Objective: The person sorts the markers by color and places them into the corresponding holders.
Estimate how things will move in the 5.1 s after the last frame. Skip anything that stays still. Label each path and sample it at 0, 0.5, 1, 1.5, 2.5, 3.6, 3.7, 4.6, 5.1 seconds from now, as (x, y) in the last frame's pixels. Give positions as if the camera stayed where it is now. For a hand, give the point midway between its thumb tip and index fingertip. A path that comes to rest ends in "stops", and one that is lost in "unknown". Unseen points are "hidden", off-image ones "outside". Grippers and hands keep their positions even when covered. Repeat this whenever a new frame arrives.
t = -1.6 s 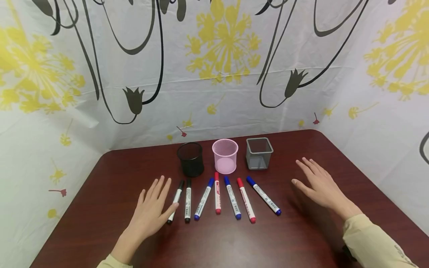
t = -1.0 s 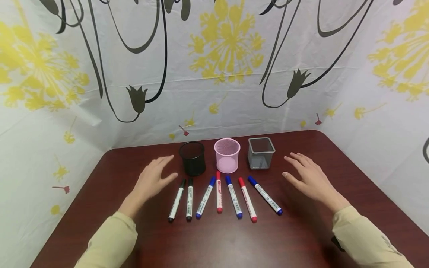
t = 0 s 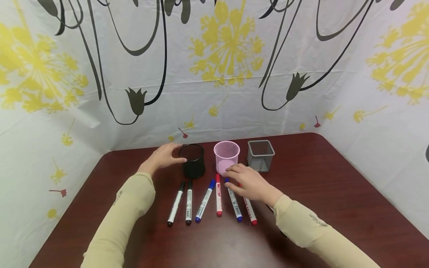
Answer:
white marker with black cap: (176, 204) (176, 204) (176, 204) (177, 204) (180, 202) (185, 207) (188, 203) (200, 179) (200, 159)
right hand: (228, 181) (204, 195) (186, 209) (179, 217) (181, 217) (186, 208) (187, 205) (200, 171) (202, 147)

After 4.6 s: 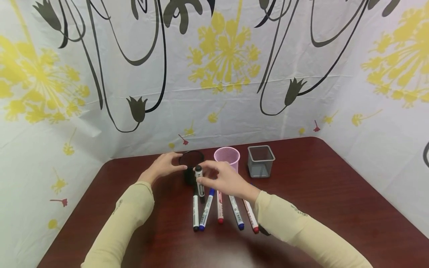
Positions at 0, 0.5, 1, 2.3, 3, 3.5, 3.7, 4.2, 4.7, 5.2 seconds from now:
white marker with black cap: (200, 184) (200, 163) (198, 151) (189, 146) (193, 161) (195, 166) (195, 166) (193, 165) stops
right hand: (200, 176) (201, 152) (199, 139) (190, 135) (195, 152) (197, 156) (197, 156) (198, 154) (205, 158) (202, 183)

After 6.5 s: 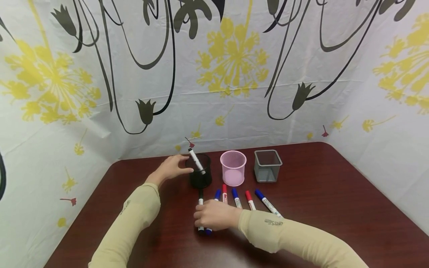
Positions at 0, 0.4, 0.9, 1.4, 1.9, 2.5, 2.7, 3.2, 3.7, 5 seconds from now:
white marker with black cap: (200, 208) (200, 207) (200, 207) (194, 222) (198, 215) (206, 211) (206, 204) (203, 194) (203, 181) (200, 153)
white marker with blue cap: (217, 199) (210, 201) (215, 211) stops
right hand: (206, 223) (205, 227) (204, 226) (197, 222) (199, 217) (206, 205) (206, 198) (204, 187) (204, 171) (202, 140)

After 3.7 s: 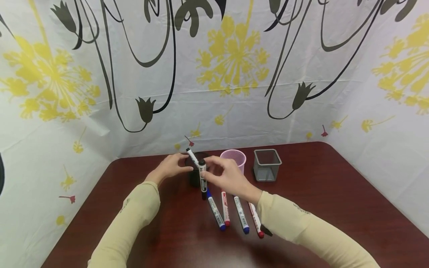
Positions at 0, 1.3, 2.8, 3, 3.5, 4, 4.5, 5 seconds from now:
white marker with black cap: (203, 180) (201, 152) (195, 147) (196, 150) (197, 161) (198, 166) stops
right hand: (205, 170) (203, 139) (196, 135) (198, 139) (198, 151) (198, 158) stops

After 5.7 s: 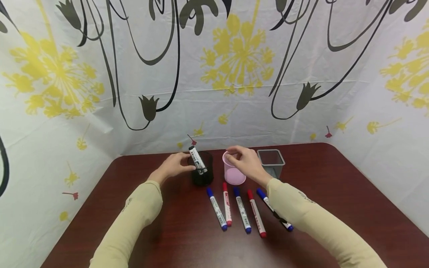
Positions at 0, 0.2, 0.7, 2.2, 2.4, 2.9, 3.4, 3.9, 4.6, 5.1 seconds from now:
white marker with blue cap: (217, 209) (217, 209) (217, 209) (217, 209) (214, 198) (217, 197) (217, 209) stops
white marker with red cap: (227, 204) (227, 204) (227, 204) (229, 203) (229, 203) (228, 202) (227, 204) (231, 212) (237, 206) (232, 198)
left hand: (196, 161) (196, 161) (195, 162) (236, 219) (235, 220) (236, 220) (237, 216) (238, 215) (245, 208) (240, 189)
right hand: (230, 154) (240, 155) (257, 159) (248, 153) (245, 155) (245, 158) stops

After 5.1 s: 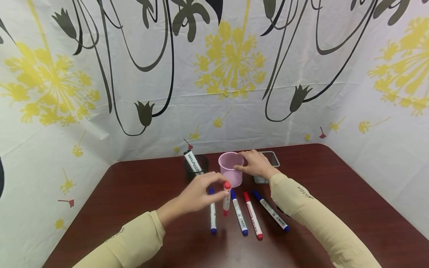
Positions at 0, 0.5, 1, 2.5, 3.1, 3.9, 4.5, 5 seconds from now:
white marker with red cap: (227, 199) (225, 184) (222, 171) (225, 147) (226, 143) (225, 150) (224, 159) (224, 166)
left hand: (234, 190) (231, 173) (229, 159) (231, 132) (232, 128) (231, 137) (229, 148) (227, 154)

